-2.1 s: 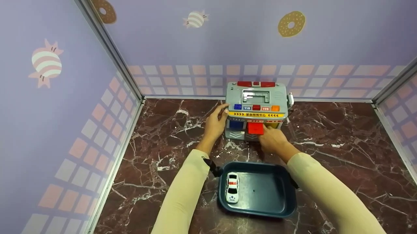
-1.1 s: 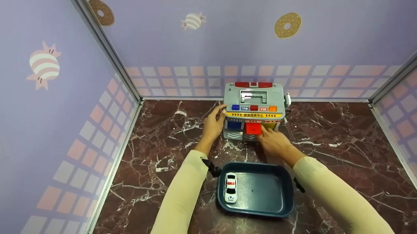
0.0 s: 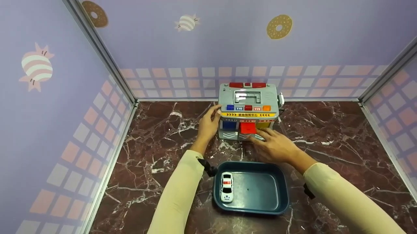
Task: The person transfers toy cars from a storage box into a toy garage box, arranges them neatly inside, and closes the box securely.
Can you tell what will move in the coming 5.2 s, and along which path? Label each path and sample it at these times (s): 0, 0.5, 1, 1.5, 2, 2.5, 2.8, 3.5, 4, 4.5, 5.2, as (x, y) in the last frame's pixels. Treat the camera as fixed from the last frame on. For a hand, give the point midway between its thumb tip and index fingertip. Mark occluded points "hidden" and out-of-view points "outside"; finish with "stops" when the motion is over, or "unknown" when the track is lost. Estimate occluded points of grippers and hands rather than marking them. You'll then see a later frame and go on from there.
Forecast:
right hand: (249, 141) (250, 133) (244, 123) (242, 120) (240, 120) (240, 118) (240, 118) (240, 117) (240, 117) stops

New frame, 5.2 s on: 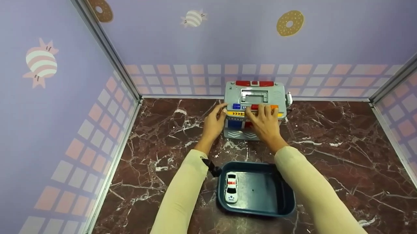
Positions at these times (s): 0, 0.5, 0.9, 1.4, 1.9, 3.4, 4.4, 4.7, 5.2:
right hand: (248, 113) (246, 116) (245, 116) (240, 116) (238, 114) (240, 120) (235, 160) (233, 172) (229, 185)

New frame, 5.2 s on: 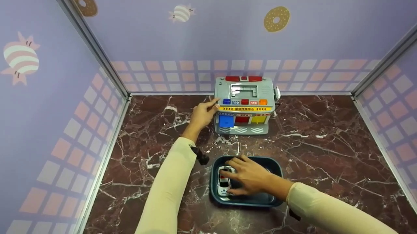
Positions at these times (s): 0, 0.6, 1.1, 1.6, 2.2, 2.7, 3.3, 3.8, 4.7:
white toy police car: (224, 181) (223, 181) (225, 180) (228, 175) (234, 159) (240, 149) (242, 141) (239, 137) (228, 139)
right hand: (221, 179) (219, 183) (219, 182) (224, 179) (229, 162) (235, 151) (237, 141) (235, 138) (224, 140)

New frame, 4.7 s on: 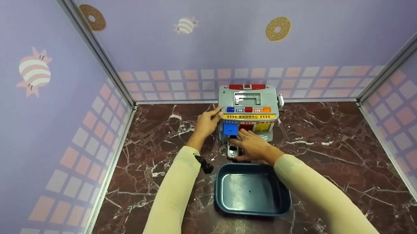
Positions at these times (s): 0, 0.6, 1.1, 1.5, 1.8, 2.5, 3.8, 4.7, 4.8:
white toy police car: (233, 147) (230, 145) (229, 144) (229, 144) (229, 142) (228, 142) (230, 140) stops
right hand: (229, 147) (226, 145) (226, 144) (227, 145) (230, 145) (230, 146) (235, 146) (236, 142) (236, 141)

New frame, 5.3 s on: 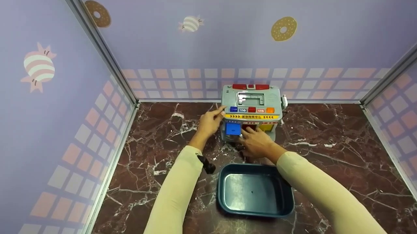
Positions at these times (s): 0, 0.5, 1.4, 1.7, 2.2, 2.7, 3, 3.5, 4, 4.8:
right hand: (235, 142) (235, 141) (239, 140) (235, 140) (239, 142) (238, 128) (233, 123) (228, 122) (227, 121) (228, 115)

